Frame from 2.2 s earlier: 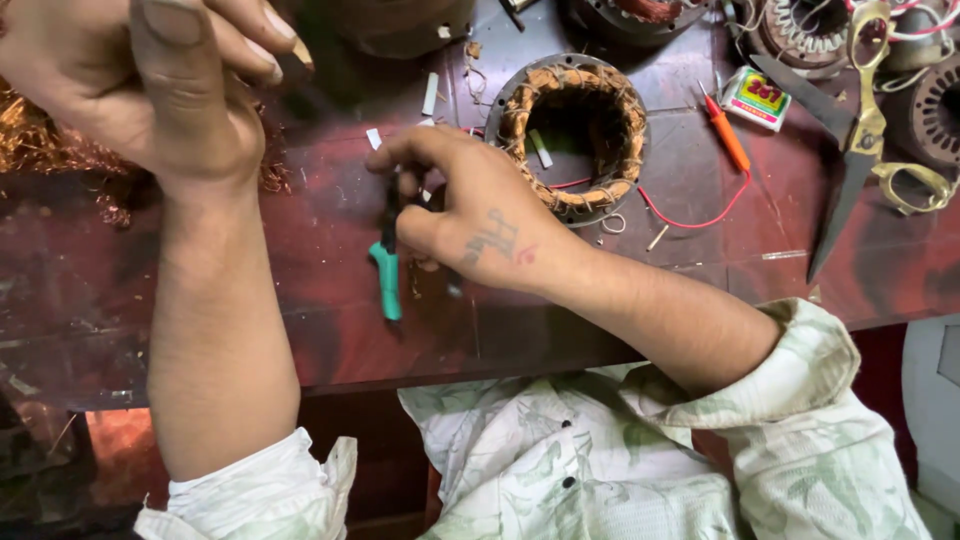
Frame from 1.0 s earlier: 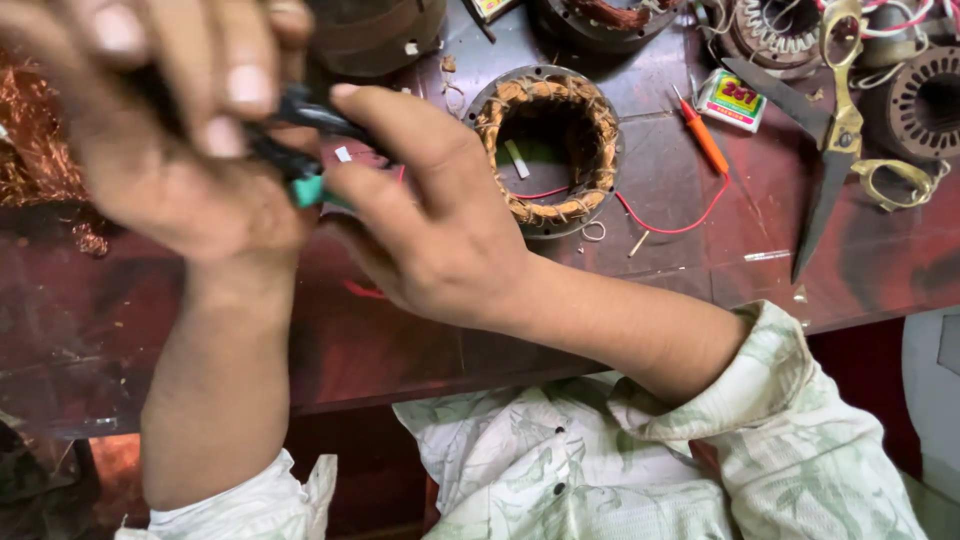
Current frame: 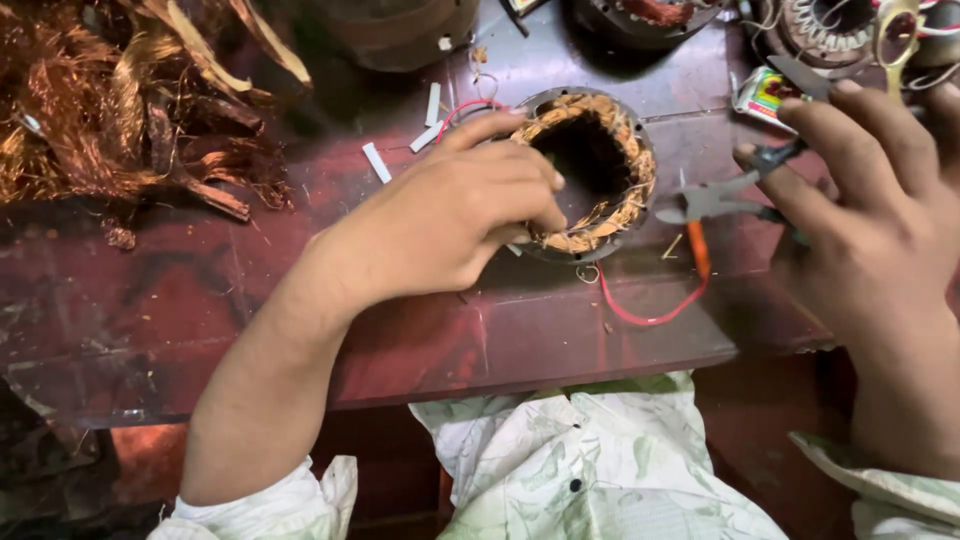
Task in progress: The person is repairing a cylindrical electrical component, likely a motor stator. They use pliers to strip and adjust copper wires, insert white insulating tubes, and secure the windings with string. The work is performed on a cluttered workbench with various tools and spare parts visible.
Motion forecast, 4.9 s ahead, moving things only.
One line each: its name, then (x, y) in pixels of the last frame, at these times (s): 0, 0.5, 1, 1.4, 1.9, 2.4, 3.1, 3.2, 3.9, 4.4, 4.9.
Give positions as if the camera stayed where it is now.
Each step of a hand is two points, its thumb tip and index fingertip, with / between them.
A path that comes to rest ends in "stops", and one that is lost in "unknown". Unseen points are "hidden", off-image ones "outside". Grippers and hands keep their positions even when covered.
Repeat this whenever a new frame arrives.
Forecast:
green-handled cutting pliers: (746, 195) (717, 237) (718, 252) (709, 242) (706, 218) (732, 85) (651, 72) (646, 70) (672, 84) stops
stator with orange copper windings: (578, 171) (574, 172) (575, 173) (576, 171) (576, 175) (593, 165) (602, 158) (603, 149) (597, 152) (590, 164) (588, 157)
left hand: (515, 236)/(556, 225) (571, 289)/(602, 218) (567, 289)/(613, 220) (566, 284)/(614, 222) (568, 288)/(610, 225) (601, 274)/(606, 225) (606, 227)/(610, 191) (608, 240)/(621, 195) (597, 261)/(603, 246) (588, 237)/(582, 145) (532, 246)/(590, 152)
right hand: (809, 187)/(778, 178) (772, 236)/(761, 236) (762, 271)/(762, 260) (769, 277)/(784, 267) (790, 236)/(768, 206) (757, 144)/(755, 101) (665, 131)/(667, 91) (659, 137)/(662, 90) (674, 131)/(678, 77) (588, 259)/(593, 217) (607, 236)/(608, 206)

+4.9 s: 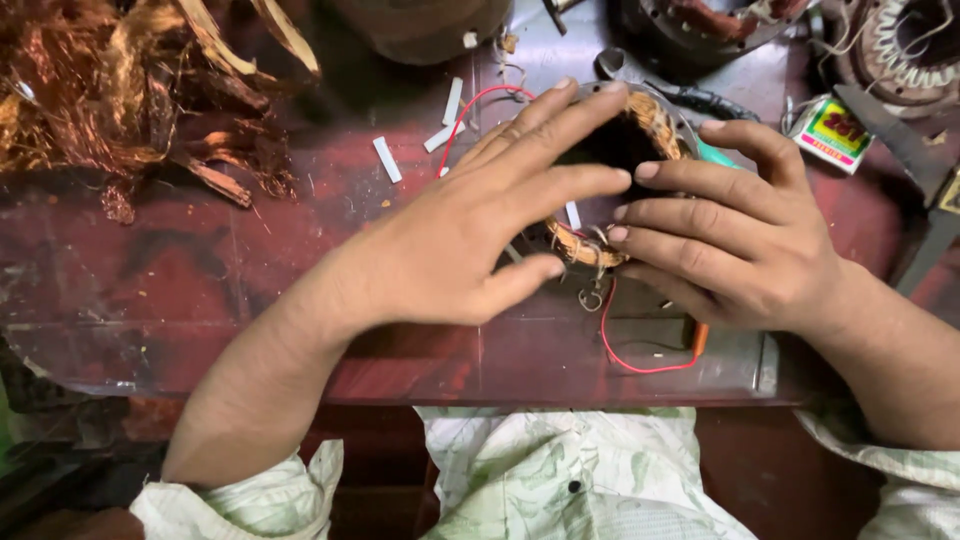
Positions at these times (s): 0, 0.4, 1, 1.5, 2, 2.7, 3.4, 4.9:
stator with orange copper windings: (607, 180) (610, 160) (614, 159) (608, 156) (612, 150) (608, 155) (601, 165) (609, 160)
white binding string: hidden hidden hidden hidden hidden hidden (582, 234) (630, 177)
left hand: (539, 262)/(612, 172) (564, 251)/(581, 189) (560, 229)/(591, 207) (590, 245)/(601, 226) (591, 243)/(605, 231) (593, 282)/(613, 256) (532, 213)/(550, 191) (550, 245)/(588, 115)
right hand: (622, 260)/(625, 231) (605, 255)/(611, 220) (617, 249)/(638, 214) (652, 208)/(666, 197) (655, 205)/(660, 189) (611, 245)/(628, 196) (601, 258)/(612, 212) (642, 153)/(685, 97)

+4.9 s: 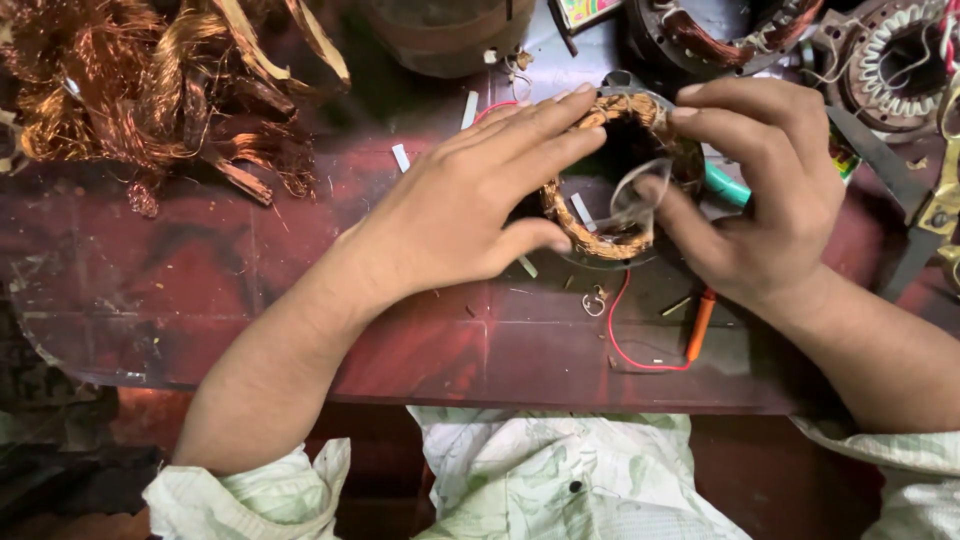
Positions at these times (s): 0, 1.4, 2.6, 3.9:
stator with orange copper windings: (618, 175) (607, 177) (644, 161) (629, 160)
white binding string: (638, 192) (551, 240) (659, 246) (659, 246)
left hand: (560, 254)/(601, 134) (553, 266)/(517, 224) (590, 253)/(615, 140) (576, 223)/(536, 193)
right hand: (648, 171)/(690, 121) (566, 270)/(574, 191) (706, 149)/(715, 134) (662, 163)/(655, 144)

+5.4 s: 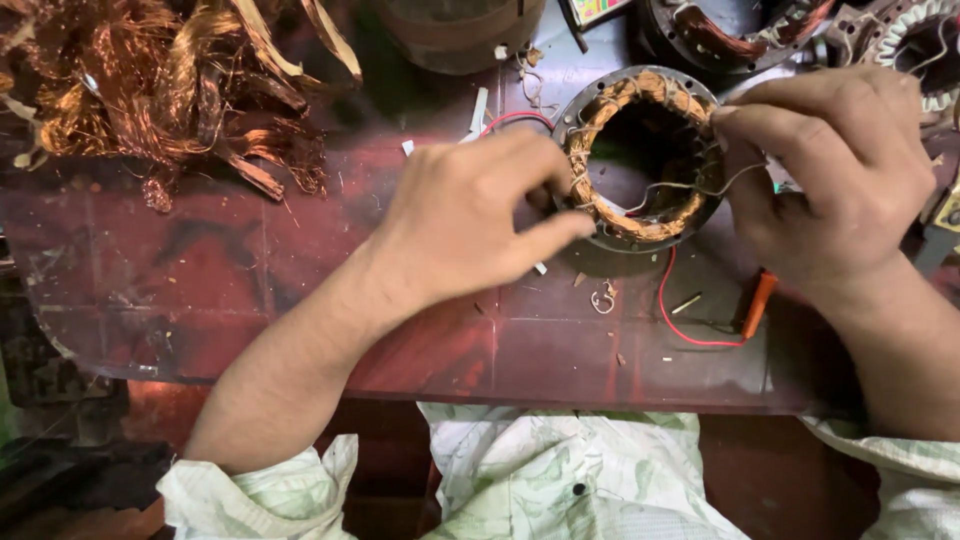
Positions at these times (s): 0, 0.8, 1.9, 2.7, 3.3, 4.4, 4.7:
stator with dark red windings: (732, 30) (732, 30) (725, 25) (809, 26) (755, 26) (739, 22) (741, 15)
white binding string: (698, 189) (623, 186) stops
left hand: (570, 210)/(544, 187) (580, 222)/(556, 214) (581, 241)/(557, 217) (578, 242)/(548, 221) (586, 248)/(557, 220) (570, 235)/(582, 180) (562, 208)/(588, 179)
right hand: (748, 131)/(735, 125) (742, 144)/(713, 96) (761, 74)/(748, 50) (948, 5)/(932, 48) (814, 63)/(807, 44) (743, 110)/(736, 82) (745, 102)/(737, 74)

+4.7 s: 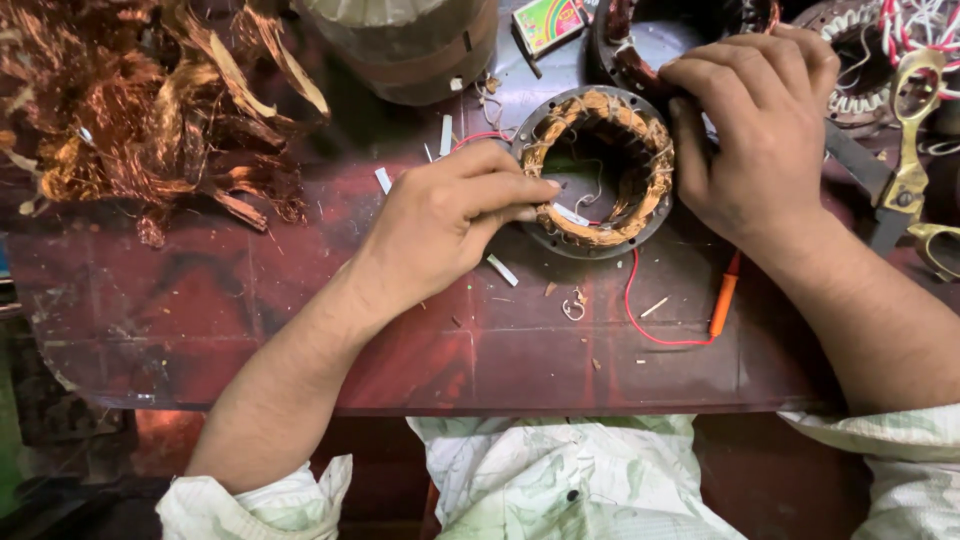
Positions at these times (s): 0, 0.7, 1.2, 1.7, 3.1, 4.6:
stator with orange copper windings: (594, 171) (616, 167) (616, 168) (617, 165) (558, 171) (562, 170)
white binding string: (588, 192) hidden hidden hidden (588, 190) (697, 221)
left hand: (530, 217)/(552, 189) (562, 232)/(548, 223) (550, 221)/(531, 217) (554, 228)/(542, 191) (560, 274)/(573, 198) (577, 259)/(564, 223)
right hand: (696, 114)/(683, 89) (660, 188)/(631, 164) (652, 195)/(628, 159) (634, 201)/(615, 170) (630, 220)/(596, 187) (768, 295)/(676, 238)

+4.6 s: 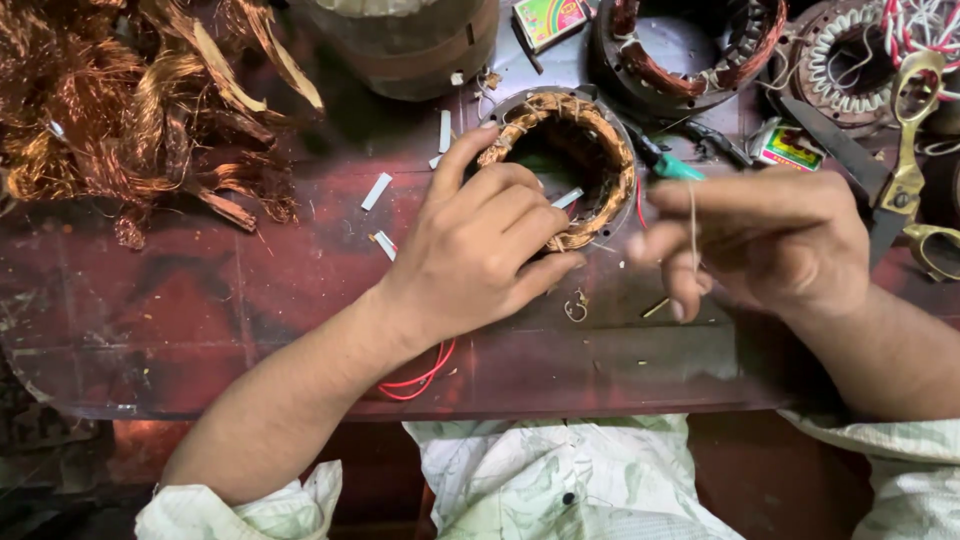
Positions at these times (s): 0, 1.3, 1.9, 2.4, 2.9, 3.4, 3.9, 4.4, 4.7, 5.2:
white binding string: (693, 225) (656, 139) (643, 137) (576, 340) (656, 149) (647, 155) (646, 159) (546, 270) (597, 411) (610, 122)
left hand: (570, 261)/(557, 224) (584, 251)/(569, 229) (550, 246)/(559, 168) (560, 277)/(566, 113) (542, 269)/(570, 137) (543, 261)/(574, 236) (554, 235)/(554, 208) (556, 529)/(579, 521) (516, 512)/(559, 448) (541, 256)/(548, 225)
right hand: (764, 301)/(672, 242) (679, 174)/(679, 148) (581, 255)/(586, 234) (587, 475)/(551, 459) (787, 153)/(809, 91) (663, 223)/(641, 216) (661, 203)/(642, 187) (589, 290)/(567, 265) (599, 400)/(571, 388) (829, 104)/(858, 37)

